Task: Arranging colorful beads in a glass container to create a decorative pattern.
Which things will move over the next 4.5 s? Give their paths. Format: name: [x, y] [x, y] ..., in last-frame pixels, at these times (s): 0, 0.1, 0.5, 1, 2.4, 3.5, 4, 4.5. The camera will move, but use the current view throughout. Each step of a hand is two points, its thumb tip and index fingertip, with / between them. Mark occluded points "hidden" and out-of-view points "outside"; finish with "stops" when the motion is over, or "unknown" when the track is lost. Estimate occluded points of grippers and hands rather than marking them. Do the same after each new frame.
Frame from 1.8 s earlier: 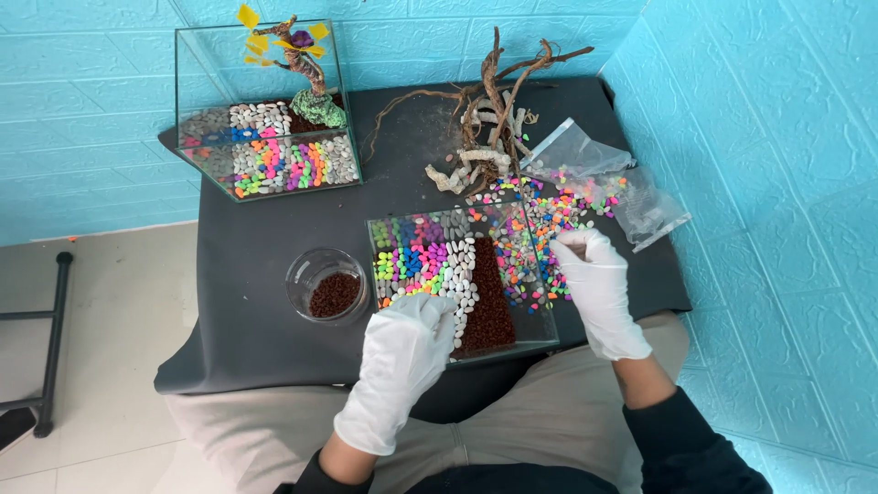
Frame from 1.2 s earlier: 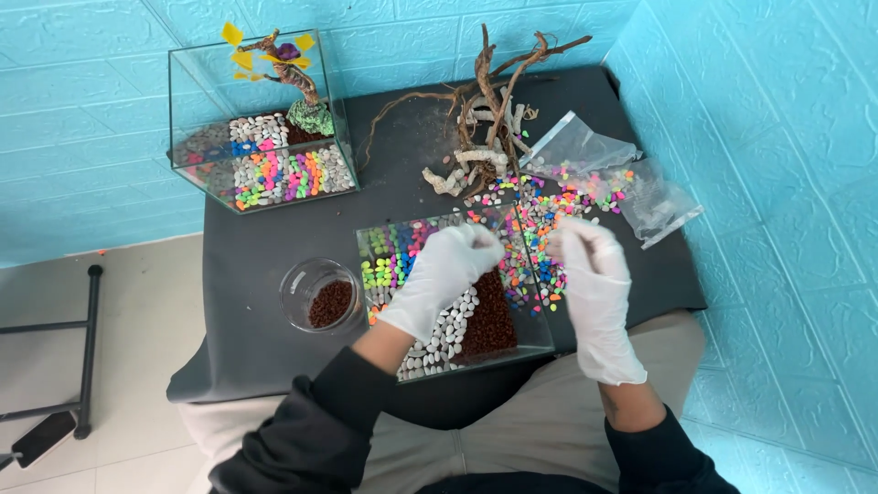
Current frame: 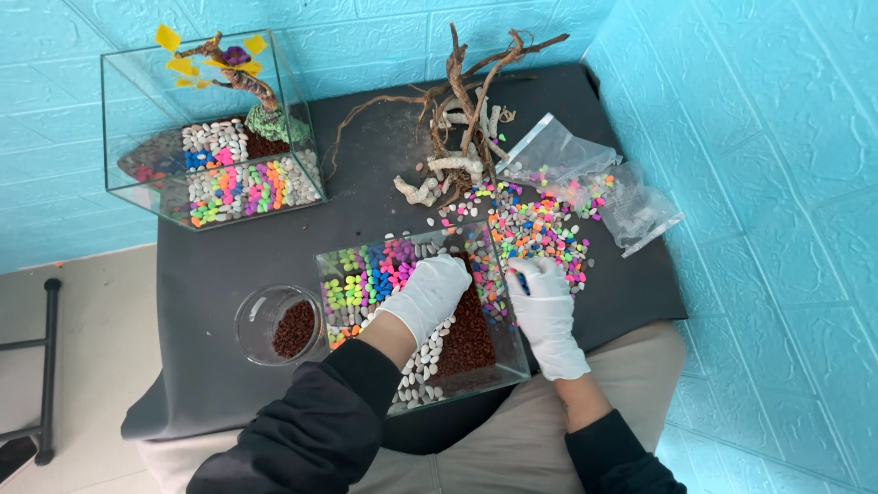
left hand: [456, 278]/[454, 281] [458, 281]/[453, 282] [481, 277]/[468, 272] [482, 275]/[468, 274] [474, 266]/[458, 269] [460, 281]/[456, 279] [453, 279]/[446, 275] [460, 285]/[452, 273]
right hand: [506, 274]/[510, 262] [504, 271]/[507, 263] [531, 264]/[534, 259] [515, 271]/[522, 266] [489, 266]/[500, 266] [512, 264]/[514, 251] stops

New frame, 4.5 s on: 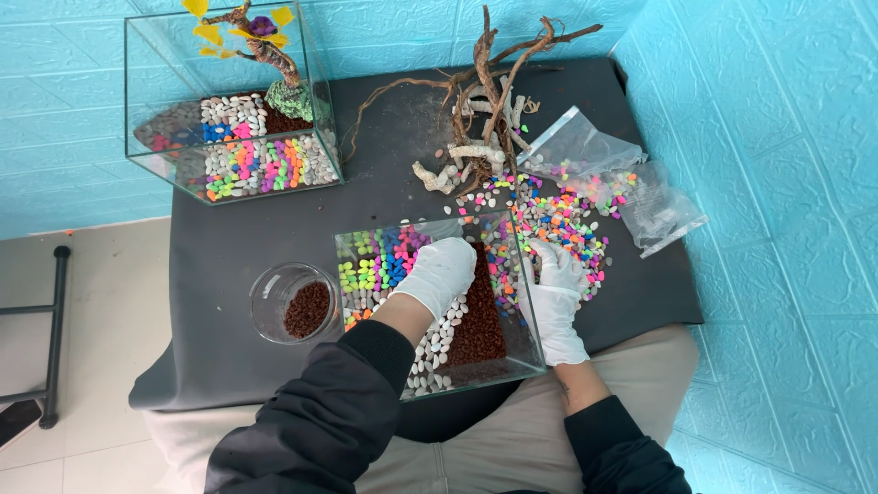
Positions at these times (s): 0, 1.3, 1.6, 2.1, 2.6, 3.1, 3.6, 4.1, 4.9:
left hand: [476, 279]/[468, 267] [479, 276]/[467, 277] [495, 274]/[485, 276] [516, 245]/[512, 247] [495, 269]/[491, 263] [469, 266]/[462, 265] [476, 260]/[470, 256] [494, 253]/[482, 254] [508, 235]/[508, 236]
right hand: [526, 258]/[532, 243] [561, 257]/[559, 252] [538, 255]/[542, 248] [544, 246]/[548, 239] [548, 255]/[556, 235] [527, 260]/[542, 238] [559, 252]/[565, 240] [538, 246]/[549, 241] [504, 244]/[514, 232]

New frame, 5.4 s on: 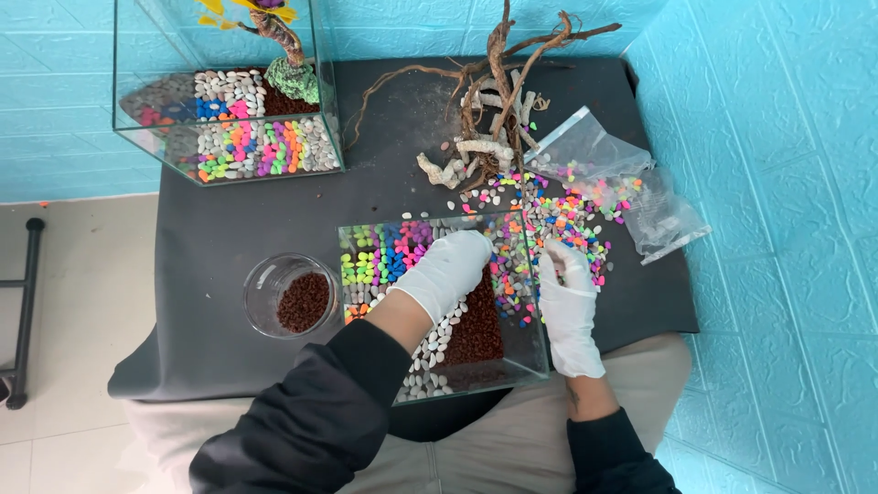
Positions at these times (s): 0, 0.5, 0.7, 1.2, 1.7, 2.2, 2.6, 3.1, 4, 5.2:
small pale pebble: hidden hidden hidden hidden hidden hidden [541, 252] [529, 271] hidden hidden
left hand: [503, 270]/[497, 264] [492, 276]/[485, 266] [492, 276]/[484, 264] [492, 275]/[485, 260] [492, 273]/[486, 254] [499, 267]/[494, 245] [540, 245]/[522, 251] [527, 268]/[525, 258] [510, 254]/[502, 248] [511, 237]/[511, 230]
right hand: [542, 259]/[549, 244] [532, 260]/[540, 247] [538, 259]/[544, 245] [589, 258]/[592, 246] [571, 259]/[580, 246] [569, 271]/[580, 269] [543, 260]/[552, 253] [531, 271]/[537, 260] [544, 256]/[547, 244] [554, 254]/[555, 243]

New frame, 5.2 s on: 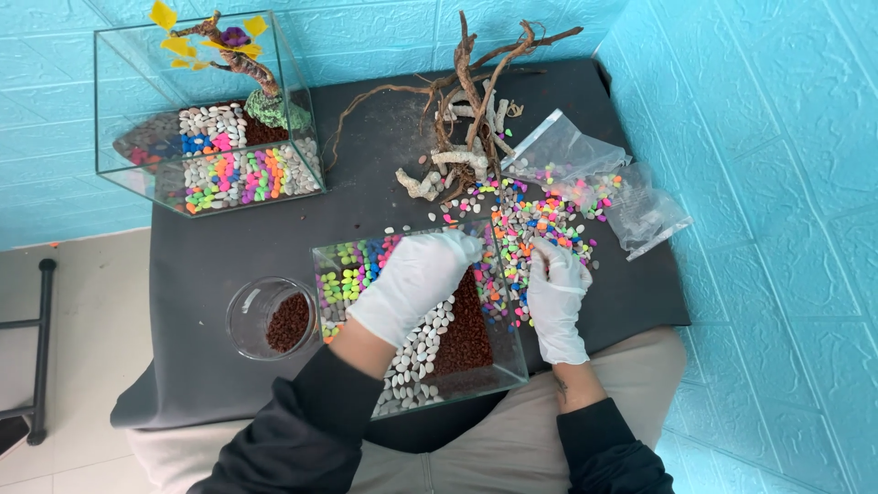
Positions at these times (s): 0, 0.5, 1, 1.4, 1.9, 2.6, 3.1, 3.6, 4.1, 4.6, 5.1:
left hand: [481, 241]/[482, 234] [454, 272]/[448, 271] [439, 273]/[440, 279] [456, 268]/[449, 268] [466, 262]/[454, 257] [492, 239]/[495, 240] [476, 273]/[473, 266] [467, 270]/[459, 269] [470, 273]/[463, 268] [476, 268]/[470, 256] [484, 269]/[475, 254]
right hand: [535, 254]/[535, 243] [574, 259]/[567, 253] [547, 268]/[560, 269] [547, 268]/[558, 268] [582, 234]/[586, 227] [489, 247]/[493, 252] [538, 260]/[546, 245] [536, 261]/[542, 244] [536, 263]/[544, 245] [535, 247]/[538, 234] [532, 247]/[540, 243]

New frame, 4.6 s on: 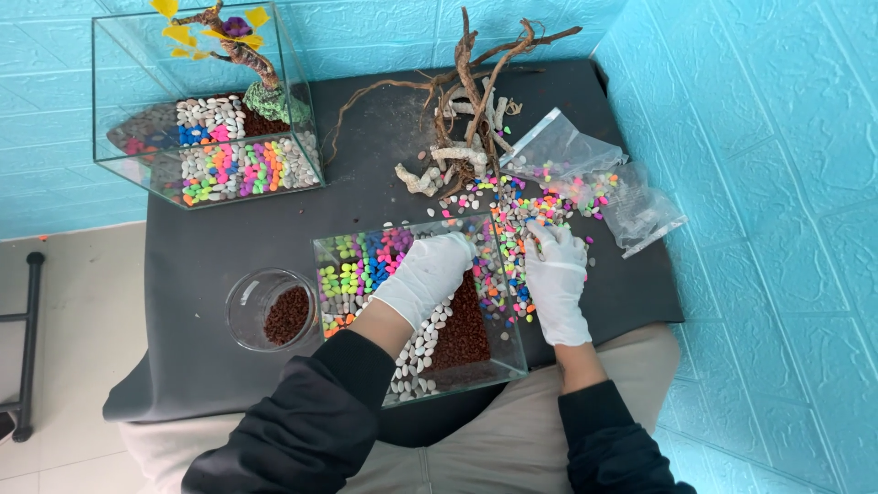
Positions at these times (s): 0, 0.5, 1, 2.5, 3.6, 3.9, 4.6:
left hand: [470, 262]/[464, 251] [477, 262]/[469, 248] [493, 239]/[492, 240] [458, 254]/[448, 260] [482, 246]/[466, 245] [494, 224]/[485, 235] [473, 253]/[469, 252]
right hand: [528, 241]/[531, 228] [525, 242]/[533, 238] [491, 245]/[505, 230] [520, 252]/[522, 245] [519, 240]/[524, 241] [503, 232]/[503, 229] [525, 242]/[530, 228]

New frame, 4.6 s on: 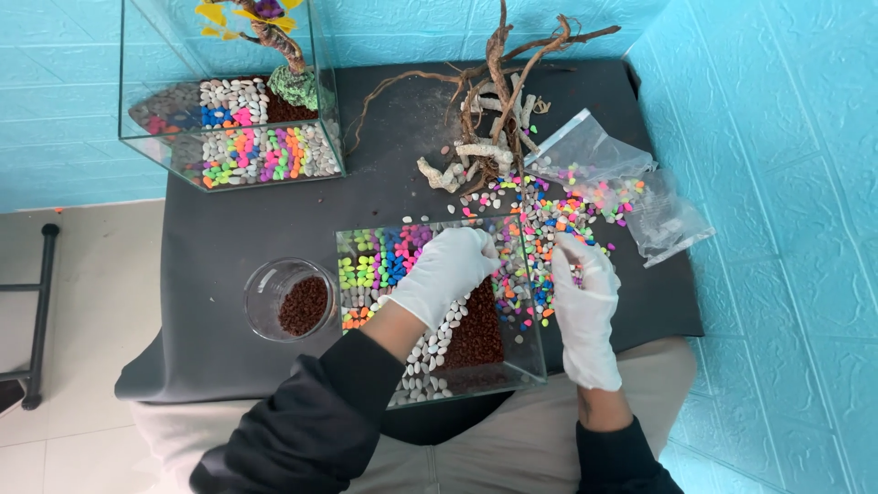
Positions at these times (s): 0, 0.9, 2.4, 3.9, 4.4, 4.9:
left hand: [497, 259]/[492, 258] [481, 263]/[471, 261] [496, 253]/[488, 239] [529, 257]/[524, 249] [495, 250]/[492, 247] [469, 246]/[466, 227]
right hand: [555, 253]/[562, 239] [548, 257]/[558, 242] [575, 252]/[585, 233] [525, 253]/[531, 244] [558, 256]/[569, 236] [546, 258]/[560, 235]

